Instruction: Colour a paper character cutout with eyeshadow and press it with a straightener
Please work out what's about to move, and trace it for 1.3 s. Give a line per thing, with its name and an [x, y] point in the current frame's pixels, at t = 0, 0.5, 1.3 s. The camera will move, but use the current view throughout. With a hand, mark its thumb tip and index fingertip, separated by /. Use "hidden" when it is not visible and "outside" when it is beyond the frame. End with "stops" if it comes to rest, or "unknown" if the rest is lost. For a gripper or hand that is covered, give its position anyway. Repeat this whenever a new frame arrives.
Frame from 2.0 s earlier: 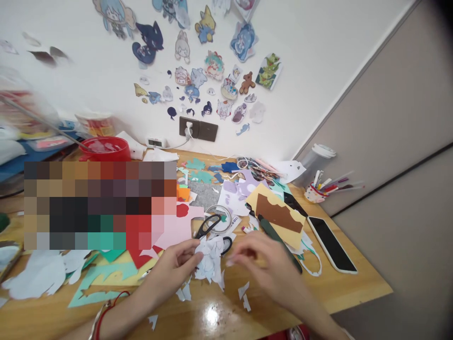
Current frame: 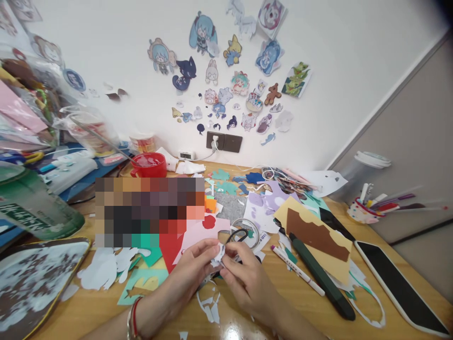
bunch of white paper scraps: [219, 256] [219, 261] [229, 263]
left hand: [220, 246]/[221, 246] [222, 249]/[223, 248] [234, 271]/[231, 271]
right hand: [226, 270]/[216, 264] [226, 266]/[217, 252] [229, 263]/[235, 265]

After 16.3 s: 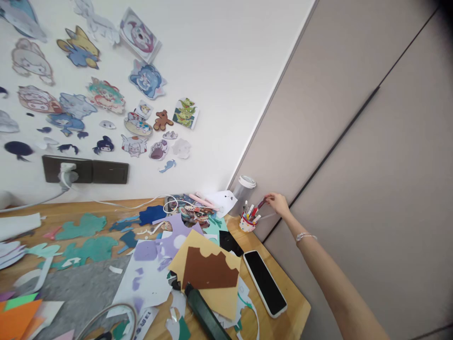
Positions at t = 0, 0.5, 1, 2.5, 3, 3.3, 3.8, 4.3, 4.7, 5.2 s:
pink-handled makeup brush: [260, 206] [270, 195] hidden outside outside outside outside outside outside outside
right hand: [263, 197]/[263, 195] [283, 182]/[281, 182] unknown

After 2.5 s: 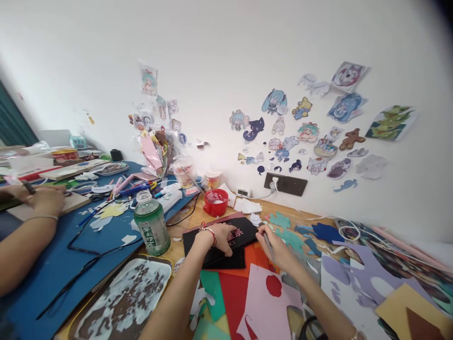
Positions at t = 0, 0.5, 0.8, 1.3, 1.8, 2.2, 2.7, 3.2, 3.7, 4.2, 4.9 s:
pink-handled makeup brush: [268, 245] [266, 227] [265, 233] [271, 223] [266, 224] [237, 213] [225, 216] [228, 214] [262, 208] [286, 230] [311, 255]
black eyeshadow palette: [221, 238] [223, 245] [219, 243] [231, 253] [230, 255] [222, 253] [219, 251] [219, 254] [223, 247] stops
left hand: [235, 243]/[237, 229] [233, 238]/[235, 225] [225, 207]/[221, 208] [232, 205]/[229, 204] [219, 212]/[216, 208] [206, 201]/[203, 199] [210, 198]/[207, 197] [209, 197]/[206, 197] [211, 181]/[213, 178] [244, 192]/[263, 196] [252, 195]/[268, 197]
right hand: [258, 232]/[261, 237] [269, 223]/[271, 230] [260, 230]/[259, 230] [268, 223]/[273, 228] [269, 220]/[261, 223] [220, 218]/[223, 225] [214, 226]/[217, 226] [217, 221]/[218, 221] [268, 191]/[259, 206] [296, 208]/[276, 227] [294, 249]/[277, 243]

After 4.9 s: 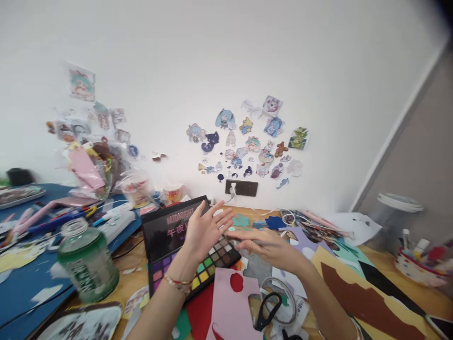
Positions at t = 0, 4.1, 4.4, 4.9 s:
pink-handled makeup brush: [253, 242] hidden hidden [427, 199]
purple and white paper character cutout: hidden hidden [327, 213] [268, 199]

